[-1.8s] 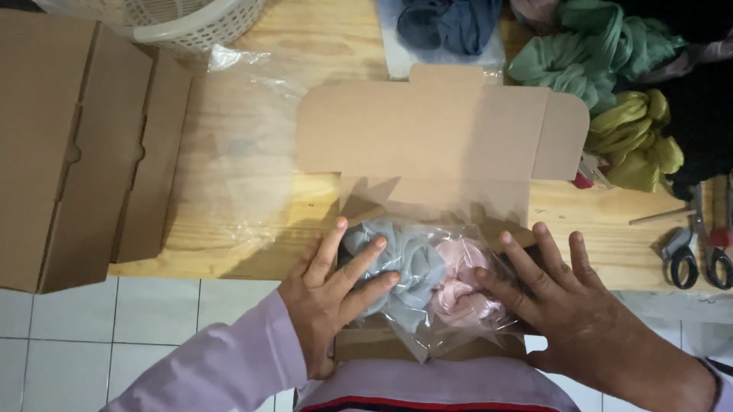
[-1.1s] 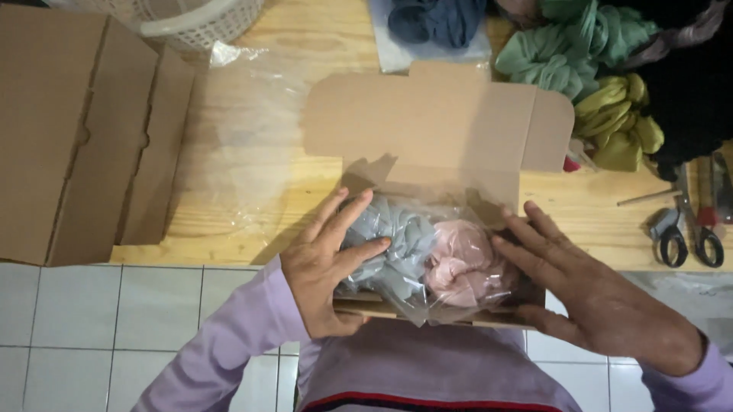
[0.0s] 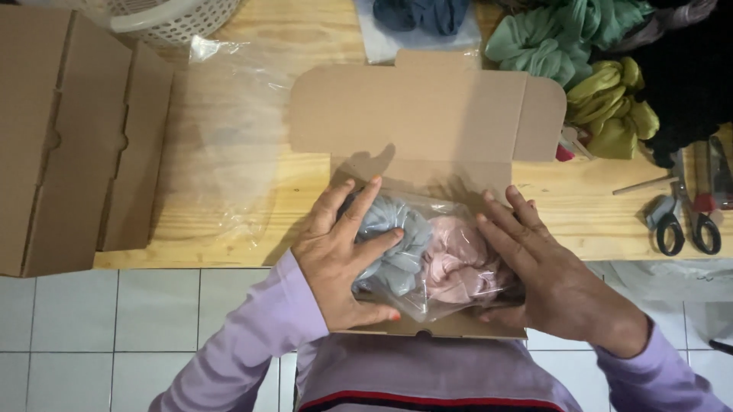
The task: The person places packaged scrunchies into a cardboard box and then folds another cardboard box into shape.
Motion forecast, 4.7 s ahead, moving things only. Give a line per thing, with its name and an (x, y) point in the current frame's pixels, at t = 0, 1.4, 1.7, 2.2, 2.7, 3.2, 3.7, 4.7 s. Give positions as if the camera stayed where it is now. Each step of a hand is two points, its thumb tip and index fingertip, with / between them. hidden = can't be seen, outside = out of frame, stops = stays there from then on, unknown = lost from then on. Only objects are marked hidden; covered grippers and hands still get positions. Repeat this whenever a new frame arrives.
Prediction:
open cardboard mailer box: (424, 208) (422, 206) (424, 207) (430, 224) (428, 241) (436, 235) (435, 242) (428, 211)
bagged grey-blue scrunchie: (387, 244) (378, 251) (377, 251) (373, 249) (370, 245) (378, 251) (374, 282) (378, 206)
left hand: (396, 321)/(397, 239) (376, 223)/(310, 145) (377, 219)/(299, 140) (367, 219)/(256, 153) (348, 216)/(278, 176) (324, 221)/(306, 181) (348, 326)/(314, 210) (353, 209)/(303, 154)
right hand: (488, 327)/(484, 216) (528, 210)/(572, 105) (528, 214)/(571, 113) (543, 216)/(547, 138) (518, 208)/(536, 162) (522, 201)/(568, 171) (525, 275)/(545, 199) (531, 166)/(561, 134)

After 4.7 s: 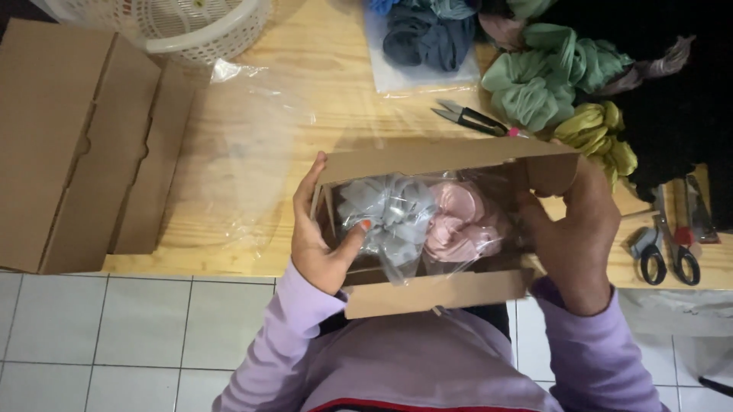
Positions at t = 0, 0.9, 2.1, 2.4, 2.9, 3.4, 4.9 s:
open cardboard mailer box: (433, 227) (438, 220) (437, 216) (436, 216) (434, 214) (435, 209) (446, 214)
bagged grey-blue scrunchie: (387, 219) (395, 218) (382, 219) (380, 217) (378, 213) (376, 209) (392, 209)
left hand: (362, 221)/(321, 166) (376, 222)/(318, 162) (372, 214)/(316, 177) (370, 213)/(314, 174) (366, 209)/(304, 171) (366, 209)/(308, 170) (374, 213)/(322, 165)
right hand: (528, 191)/(556, 163) (518, 174)/(561, 138) (552, 147)/(555, 163) (542, 149)/(533, 156) (530, 153)/(547, 161) (526, 152)/(546, 152) (547, 156)/(565, 154)

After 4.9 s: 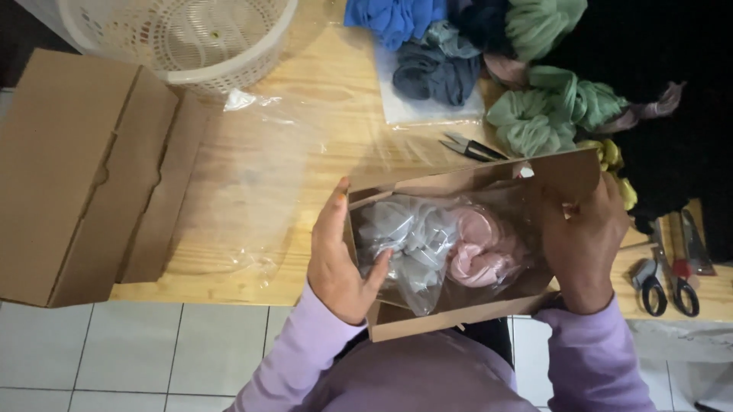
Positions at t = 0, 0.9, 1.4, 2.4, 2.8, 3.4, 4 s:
open cardboard mailer box: (456, 245) (456, 247) (459, 247) (460, 249) (464, 252) stops
bagged grey-blue scrunchie: (408, 243) (414, 243) (419, 252) (419, 269) (416, 279) (422, 272) (422, 272)
left hand: (386, 244)/(339, 198) (386, 248)/(344, 213) (390, 246)/(351, 210) (377, 248)/(361, 225) (383, 250)/(366, 221) (396, 290)/(370, 211) (412, 280)/(369, 196)
right hand: (550, 189)/(568, 187) (555, 210)/(561, 205) (560, 224)/(558, 212) (552, 320)/(571, 279) (476, 337)/(465, 327) (469, 320)/(462, 305) (462, 327)/(458, 322)

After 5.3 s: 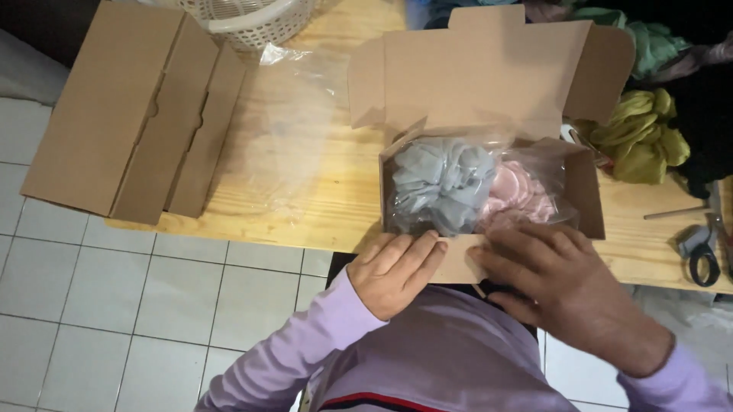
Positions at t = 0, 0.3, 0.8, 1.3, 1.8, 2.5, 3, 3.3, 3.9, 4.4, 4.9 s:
open cardboard mailer box: (487, 154) (485, 157) (485, 157) (476, 157) (479, 154) (480, 161) (482, 159) (489, 159) (490, 160) (478, 162) (476, 169)
bagged grey-blue scrunchie: (442, 181) (440, 174) (451, 154) (450, 153) (450, 153) (450, 153) (450, 153) (464, 150) (469, 156) (469, 155) (476, 158)
bagged pink scrunchie: (518, 197) (516, 180) (511, 192) (517, 194) (517, 194) (517, 194) (517, 194) (503, 201) (505, 214) (504, 214) (509, 212)
left hand: (432, 254)/(443, 247) (436, 256)/(436, 252) (435, 251)/(435, 249) (424, 269)/(417, 240) (432, 262)/(402, 257) (397, 274)/(390, 259) (417, 262)/(409, 239) (448, 260)/(466, 188) (454, 233)/(477, 218) (461, 242)/(478, 214) (478, 250)/(494, 212)
right hand: (493, 287)/(476, 253) (491, 239)/(441, 212) (501, 242)/(485, 215) (499, 276)/(493, 264) (504, 249)/(497, 247) (563, 277)/(541, 265) (609, 221)/(613, 213) (553, 217)/(565, 223) (604, 196)/(633, 148) (559, 291)/(552, 181) (521, 264)/(541, 199)

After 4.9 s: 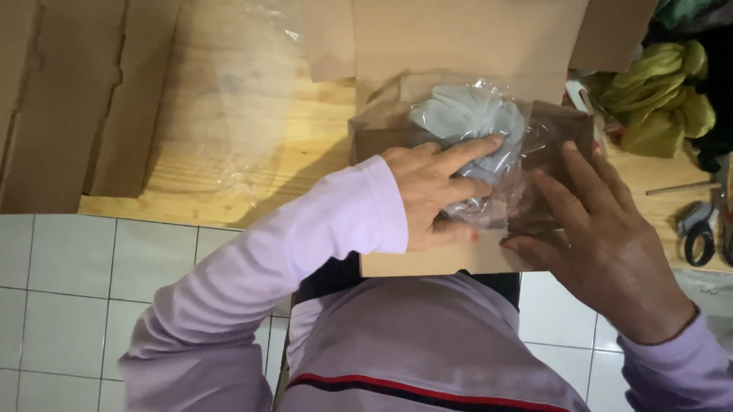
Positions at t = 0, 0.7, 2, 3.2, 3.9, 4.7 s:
open cardboard mailer box: (467, 140) (471, 145) (471, 130) (473, 141) (506, 133) (502, 125)
bagged grey-blue scrunchie: (470, 132) (467, 133) (210, 37) stops
bagged pink scrunchie: (504, 197) (500, 194) (504, 181) (362, 32) stops
left hand: (465, 235)/(484, 191) (459, 225)/(486, 180) (398, 281)/(377, 226) (392, 282)/(370, 230) (374, 300)/(363, 226) (406, 264)/(413, 197)
right hand: (511, 250)/(540, 179) (493, 269)/(488, 248) (481, 231)/(490, 165) (394, 157)/(350, 73) (500, 275)/(469, 215) (501, 260)/(470, 201)

